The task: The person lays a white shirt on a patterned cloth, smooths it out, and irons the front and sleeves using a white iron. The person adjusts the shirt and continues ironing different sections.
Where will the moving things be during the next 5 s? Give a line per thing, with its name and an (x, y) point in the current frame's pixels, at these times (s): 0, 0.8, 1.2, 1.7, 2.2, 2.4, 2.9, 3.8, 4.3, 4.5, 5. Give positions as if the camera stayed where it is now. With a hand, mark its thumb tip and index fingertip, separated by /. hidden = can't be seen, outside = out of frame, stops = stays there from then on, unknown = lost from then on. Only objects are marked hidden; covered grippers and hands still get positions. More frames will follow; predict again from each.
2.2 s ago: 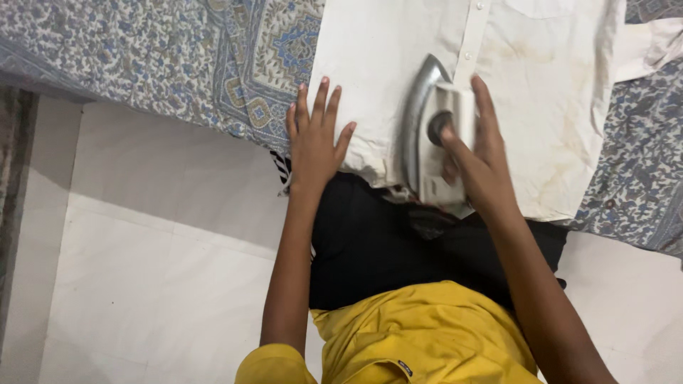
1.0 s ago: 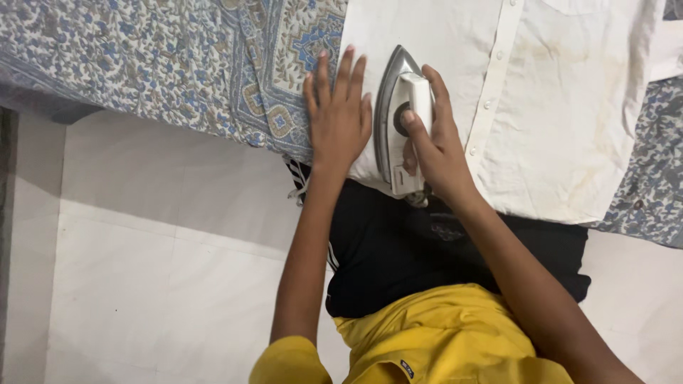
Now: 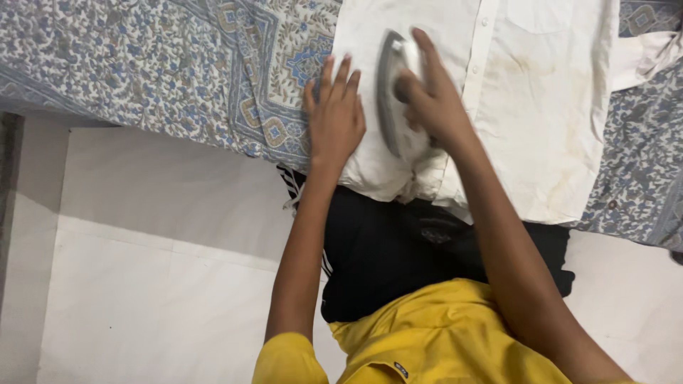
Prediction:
white clothes iron: (403, 96) (427, 88) (424, 88) (433, 55) (449, 6) (446, 45) (441, 14) (507, 85) (523, 22) outside outside
left hand: (359, 99)/(360, 67) (392, 80)/(395, 44) (385, 78)/(389, 44) (391, 65)/(392, 42) outside outside outside (408, 93)/(397, 87) (386, 106)/(382, 110) outside outside
right hand: (405, 77)/(424, 28) (433, 69)/(447, 28) (429, 66)/(442, 25) (440, 27)/outside outside (456, 15)/outside outside (539, 77)/(583, 15) (544, 9)/outside outside outside

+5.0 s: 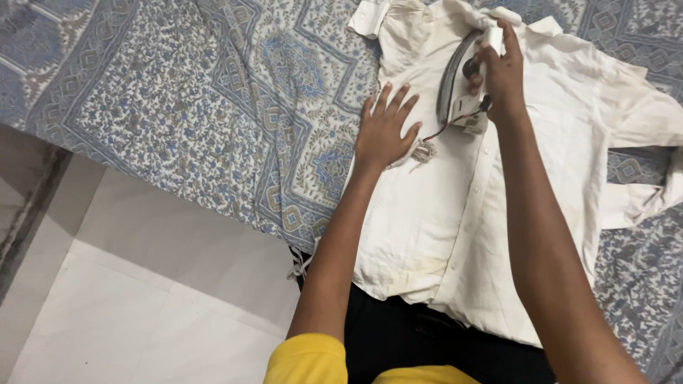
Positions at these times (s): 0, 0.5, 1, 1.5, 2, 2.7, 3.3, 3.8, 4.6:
white clothes iron: (467, 77) (454, 72) (442, 62) (482, 162) (490, 188) (334, 117) (271, 102) (252, 100) (264, 93)
left hand: (417, 123)/(415, 93) (418, 122)/(414, 93) (415, 121)/(410, 92) (414, 122)/(409, 93) (426, 151)/(423, 121) (356, 183)/(337, 145) (284, 153)/(276, 134) (293, 155)/(267, 135) (286, 131)/(271, 116)
right hand: (482, 50)/(496, 20) (466, 47)/(479, 18) (453, 34)/(465, 5) (491, 150)/(504, 115) (504, 175)/(526, 146) (315, 147)/(327, 89) (282, 157)/(288, 102) (387, 142)/(392, 121) (404, 154)/(407, 144)

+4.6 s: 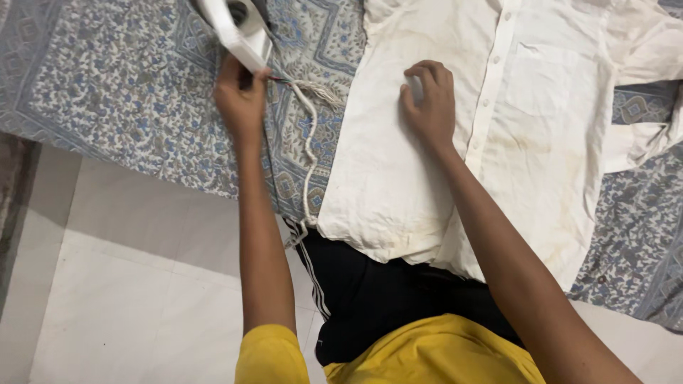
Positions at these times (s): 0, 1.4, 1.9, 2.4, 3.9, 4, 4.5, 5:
white clothes iron: (237, 23) (253, 19) (266, 10) (277, 29) (267, 22) stops
left hand: (269, 71)/(249, 53) outside (265, 32)/(253, 14) (299, 69)/(285, 49) (259, 30)/(246, 19) (259, 30)/(244, 19) (261, 31)/(236, 10) (255, 26)/(232, 13)

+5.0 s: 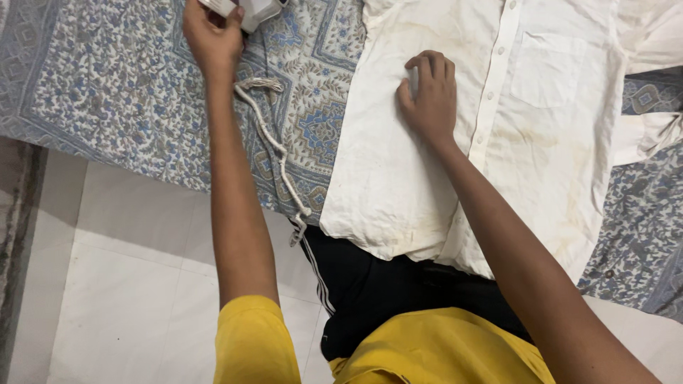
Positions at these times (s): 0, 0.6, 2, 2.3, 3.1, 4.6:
white button-up shirt: (486, 113) (486, 113) (486, 113) (491, 108) (480, 119) (473, 155)
right hand: (405, 84)/(410, 69) (404, 85)/(409, 69) (407, 81)/(414, 56) (434, 55)/(428, 47) (476, 202)/(474, 174) (447, 237)/(455, 200)

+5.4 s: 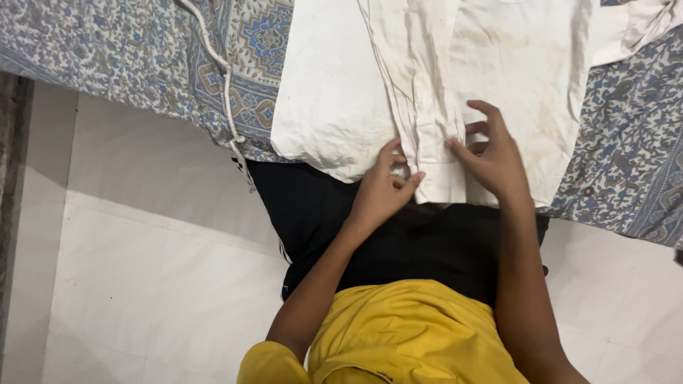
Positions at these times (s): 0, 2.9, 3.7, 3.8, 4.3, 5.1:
white clothes iron: hidden hidden hidden hidden outside (440, 51)
white button-up shirt: (440, 69) (459, 48) stops
left hand: (420, 173)/(399, 140) (348, 12)/outside (379, 98)/(387, 88) (311, 43)/(326, 40) outside (425, 93)/(411, 76)
right hand: (452, 141)/(471, 107) (469, 124)/(478, 119) (408, 117)/(413, 81) (399, 106)/(407, 69) (408, 101)/(412, 67) (519, 108)/(501, 74)

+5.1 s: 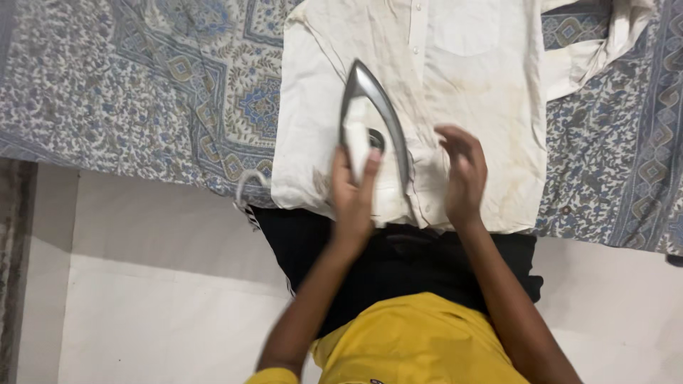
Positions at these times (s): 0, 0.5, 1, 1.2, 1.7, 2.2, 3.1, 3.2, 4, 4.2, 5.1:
white clothes iron: (372, 139) (403, 147) (390, 121) (393, 129) (389, 119) (385, 107) (368, 48) (367, 49) (365, 46) (364, 20) (362, 42)
left hand: (376, 155)/(364, 137) (377, 164)/(377, 148) (366, 181)/(371, 158) (366, 185)/(372, 162) (366, 178)/(370, 158) (363, 157)/(362, 146) (345, 93)/(327, 58) (344, 92)/(326, 59) (326, 74)/(324, 65) (321, 52)/(303, 19) (318, 52)/(303, 19)
right hand: (458, 158)/(440, 127) (406, 188)/(424, 146) (401, 151)/(410, 111) (408, 158)/(416, 119) (410, 146)/(414, 107) (404, 134)/(410, 96) (377, 68)/(390, 27) (377, 73)/(387, 33) (376, 74)/(390, 33) (373, 37)/outside (383, 67)/(393, 26)

